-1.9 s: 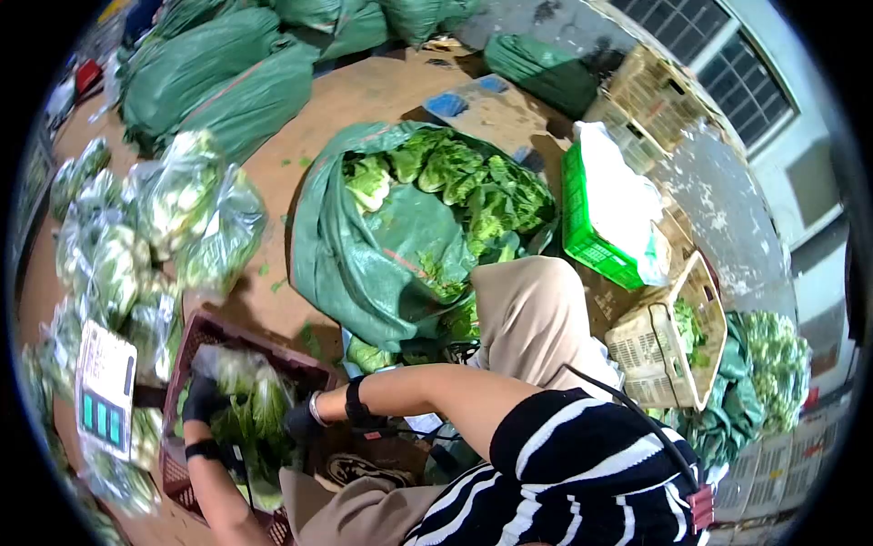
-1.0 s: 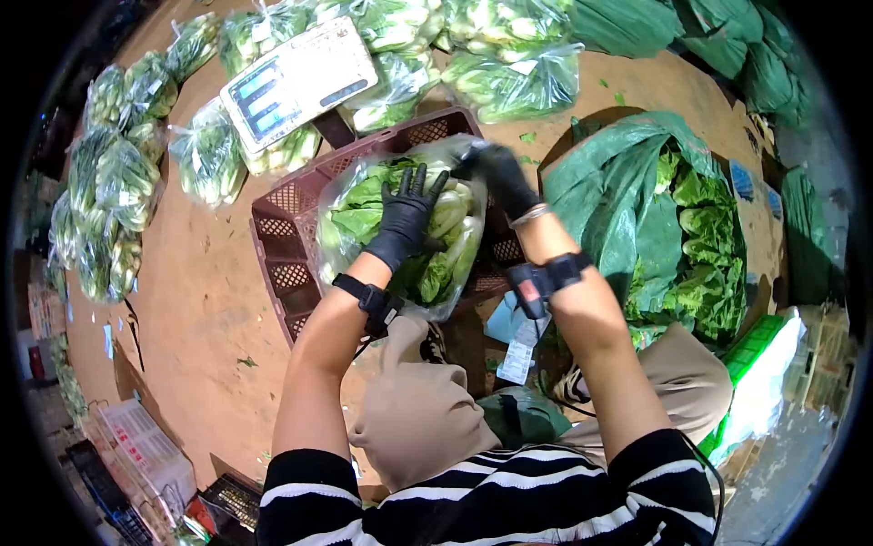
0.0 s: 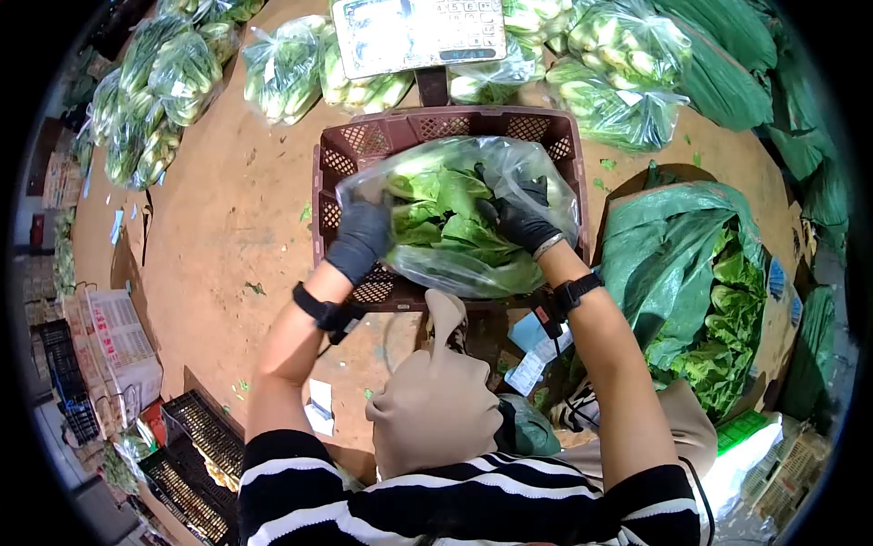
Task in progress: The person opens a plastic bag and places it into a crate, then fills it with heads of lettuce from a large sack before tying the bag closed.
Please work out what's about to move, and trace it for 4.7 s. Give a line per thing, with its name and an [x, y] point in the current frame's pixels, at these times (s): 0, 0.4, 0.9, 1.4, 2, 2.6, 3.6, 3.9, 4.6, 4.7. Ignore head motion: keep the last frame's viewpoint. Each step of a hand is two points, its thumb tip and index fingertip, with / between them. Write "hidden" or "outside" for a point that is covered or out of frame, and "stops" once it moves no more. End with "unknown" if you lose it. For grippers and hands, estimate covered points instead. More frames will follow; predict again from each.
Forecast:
clear plastic bag of lettuce: [457, 216] [504, 201] [551, 206] stops
large green woven sack: [682, 287] [682, 287] [682, 287] [682, 313] [654, 313] [659, 313] [653, 303] stops
bunch of lettuce heads: hidden hidden hidden hidden [700, 372] [695, 390] [710, 383] [681, 344] [686, 348] [687, 352]
left hand: [385, 210]/[383, 175] [368, 213]/[348, 202] [475, 247]/[483, 208] [699, 293]/[697, 294] [626, 295]/[620, 283] [631, 312]/[622, 303] [690, 355]/[696, 337] [681, 321]/[670, 323] [686, 327]/[683, 315] [686, 331]/[685, 320]
right hand: [485, 201]/[484, 167] [476, 203]/[483, 178] [780, 267]/[775, 243] [642, 273]/[637, 270] [631, 342]/[631, 339] [689, 371]/[686, 385] [696, 378]/[708, 367] [705, 323]/[709, 323] [695, 326]/[703, 311] [693, 330]/[695, 312]

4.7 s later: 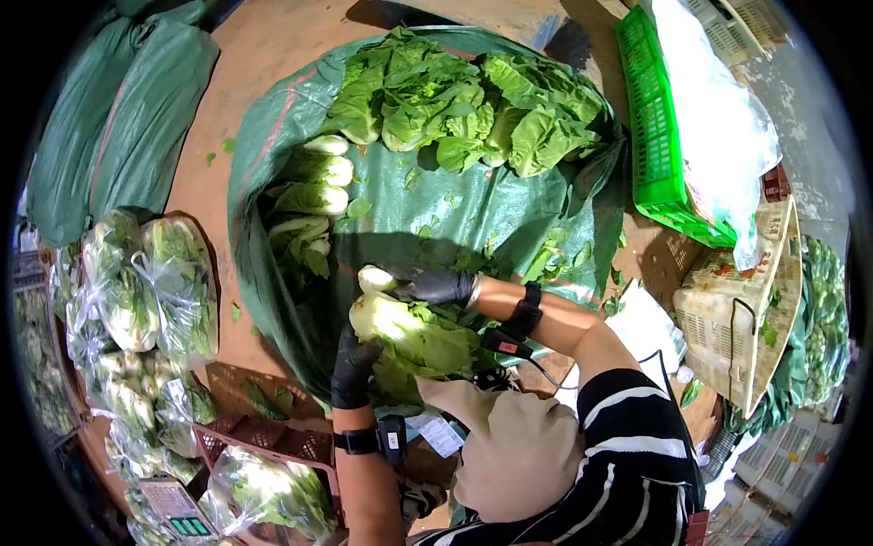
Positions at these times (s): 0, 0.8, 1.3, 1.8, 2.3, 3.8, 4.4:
clear plastic bag of lettuce: [267, 494] [267, 494] [267, 494] [267, 494] [267, 494] [293, 482] [276, 500]
bunch of lettuce heads: [412, 336] [353, 388] [380, 491] outside outside [304, 525] [284, 528]
lettuce head: [540, 139] [548, 128] [582, 134] hidden outside outside outside
left hand: [378, 331]/[374, 302] [293, 398]/[305, 375] [344, 497]/[325, 465] outside outside outside outside
right hand: [390, 293]/[367, 271] [510, 168]/[508, 155] [490, 165]/[485, 141] outside outside [302, 535]/[270, 528] [294, 538]/[271, 539]

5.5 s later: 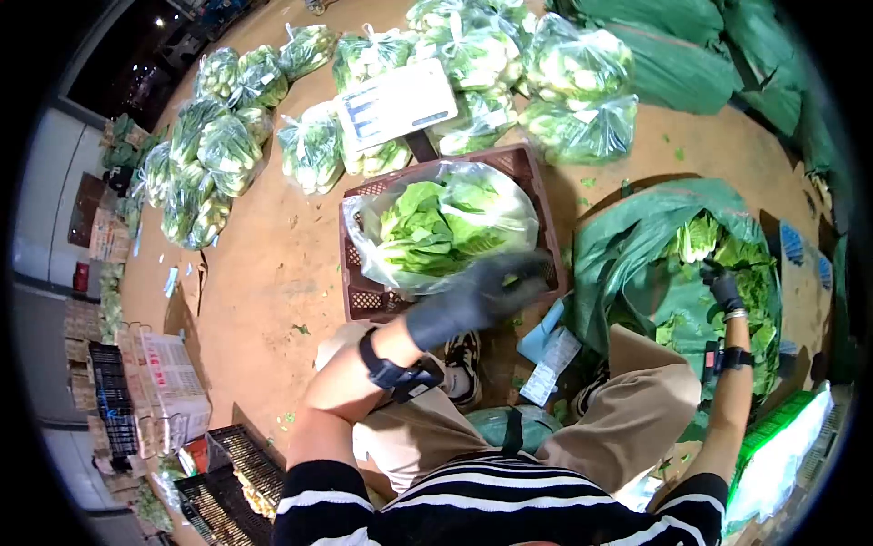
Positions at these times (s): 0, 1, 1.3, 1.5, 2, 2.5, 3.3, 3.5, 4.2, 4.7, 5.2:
clear plastic bag of lettuce: [442, 225] [442, 225] [442, 225] [442, 225] [442, 225] [442, 225] [443, 229] [435, 234] [423, 228] [394, 216] [423, 225]
bunch of lettuce heads: [697, 239] [698, 227] [693, 229] [711, 241] [756, 214] [438, 199] [417, 212] [407, 222] [429, 224] [370, 208] [416, 229]
left hand: [555, 311]/[563, 288] [688, 240]/[679, 244] [693, 243]/[680, 244] [685, 270]/[699, 263] [707, 271]/[713, 232] [395, 227]/[417, 166] [356, 216]/[349, 196] [369, 238]/[367, 248] [297, 222]/[339, 195] [344, 240]/[347, 227] [368, 237]/[373, 223]
right hand: [696, 277]/[697, 267] [699, 238]/[705, 238] [701, 247]/[700, 255] [715, 278]/[725, 281] [732, 289]/[730, 272] [418, 301]/[407, 281] [408, 258]/[387, 209] [403, 262]/[383, 216] [410, 264]/[392, 231] [388, 245]/[374, 219] [464, 231]/[459, 200]

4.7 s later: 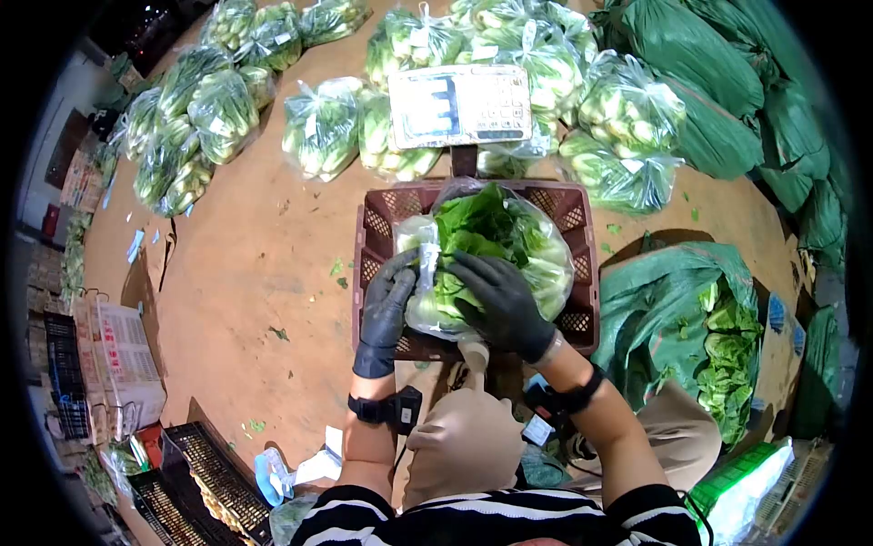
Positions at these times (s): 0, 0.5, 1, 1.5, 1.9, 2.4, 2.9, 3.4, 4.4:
clear plastic bag of lettuce: [483, 259] [484, 263] [502, 265] [517, 261] [511, 347] [511, 347] [531, 266] [544, 286] [514, 276]
bunch of lettuce heads: [472, 248] [483, 269] [483, 269] [483, 269] [483, 269] [483, 269] [483, 269] [483, 269] hidden
lettuce head: hidden hidden [488, 229] [479, 226] [592, 230] [733, 401] [668, 425] stops
left hand: [406, 273]/[406, 254] [439, 275]/[447, 258] [439, 253]/[454, 211] [468, 241]/[462, 213] [608, 331]/[644, 275] [707, 368]/[739, 349] [419, 241]/[438, 241] [407, 226]/[424, 197] [518, 243]/[506, 243]
right hand: [480, 298]/[474, 264] [526, 279]/[531, 244] [600, 251]/[594, 246] [640, 245]/[635, 233] [616, 328]/[586, 306] [749, 394]/[761, 374] [689, 353]/[695, 335] [572, 227]/[561, 230] [507, 244]/[509, 238]

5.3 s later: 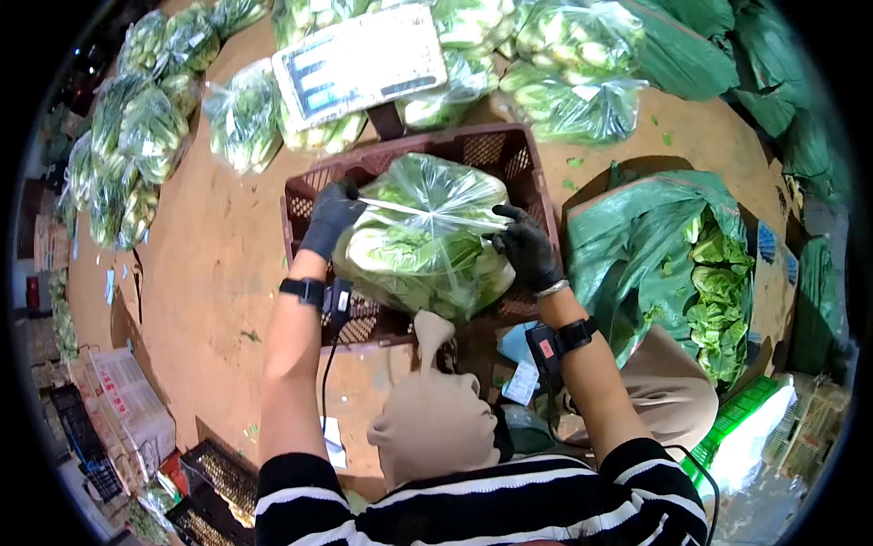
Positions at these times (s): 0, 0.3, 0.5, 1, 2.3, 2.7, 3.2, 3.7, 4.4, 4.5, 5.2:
clear plastic bag of lettuce: [428, 239] [437, 250] [422, 257] [433, 241] [464, 250] [465, 269] stops
strip of white labels: [522, 379] [522, 379] [522, 379] [522, 379] [522, 379] [522, 379] [542, 367] [525, 371] [539, 383] [538, 391] hidden
left hand: [369, 189]/[358, 181] [424, 179]/[413, 152] [430, 187]/[420, 155] [387, 186]/[385, 171] [437, 172]/[441, 154] [322, 454]/[308, 388] [538, 395]/[541, 381] [532, 376]/[530, 365] [538, 391]/[542, 380] [543, 397]/[547, 379] [541, 379]/[546, 364]
right hand: [511, 216]/[495, 201] [470, 194]/[466, 129] [437, 189]/[404, 169] [481, 203]/[488, 167] [449, 296]/[442, 276] [587, 325]/[580, 329] [541, 350]/[542, 355] [555, 370]/[553, 368] [547, 386]/[554, 380] [553, 379]/[556, 371] [397, 303]/[388, 273]

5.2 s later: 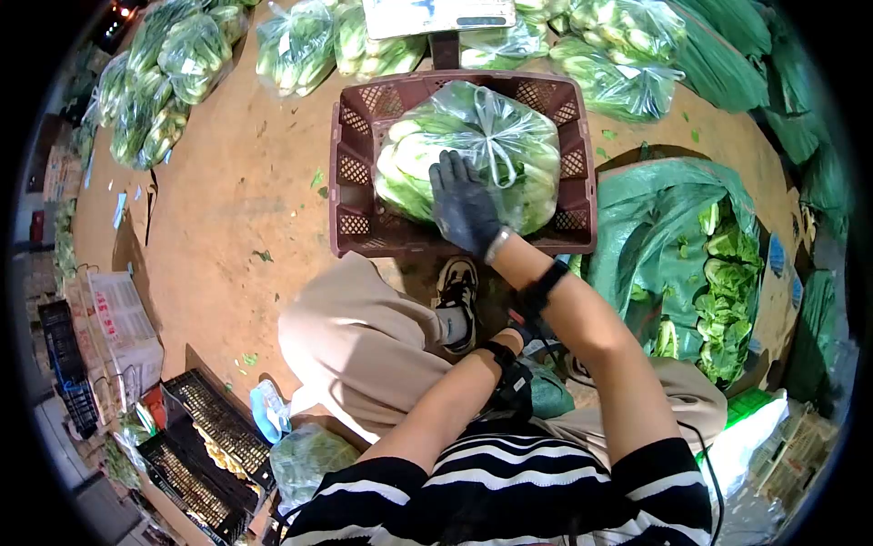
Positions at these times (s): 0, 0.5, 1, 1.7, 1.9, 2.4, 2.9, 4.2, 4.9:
clear plastic bag of lettuce: [469, 158] [469, 158] [477, 138] [633, 104] [706, 59] outside outside hidden hidden
white label sticker: [447, 175] [452, 131] [452, 131] [452, 131] [452, 131] [452, 131] hidden hidden hidden
empty clear plastic bag: hidden hidden hidden hidden hidden hidden hidden [603, 502] [731, 469]
left hand: [558, 322]/[564, 308] [558, 313]/[563, 299] [517, 169]/[512, 153] unknown
right hand: [446, 195]/[445, 161] [464, 198]/[445, 167] [590, 308]/[594, 288] [657, 189]/[633, 157] [686, 102]/[646, 69] [741, 51]/[728, 27] [684, 465]/[699, 459] [618, 499]/[624, 496] [618, 484]/[624, 479]

